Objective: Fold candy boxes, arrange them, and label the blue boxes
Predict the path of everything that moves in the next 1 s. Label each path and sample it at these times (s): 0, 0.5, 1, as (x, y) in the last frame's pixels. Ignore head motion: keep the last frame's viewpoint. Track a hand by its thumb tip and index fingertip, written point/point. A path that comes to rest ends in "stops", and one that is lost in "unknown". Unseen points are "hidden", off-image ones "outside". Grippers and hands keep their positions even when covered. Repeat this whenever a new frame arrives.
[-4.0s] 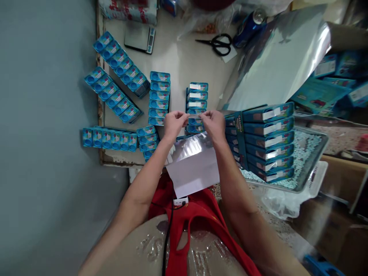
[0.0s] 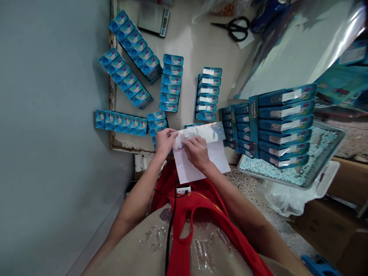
holographic sticker sheet with white backing: (201, 152) (202, 153) (206, 159)
left hand: (177, 133)/(178, 134) (180, 135)/(180, 136) (184, 139)/(185, 139)
right hand: (184, 144)/(182, 142) (184, 141)/(182, 136) (197, 148)/(201, 150)

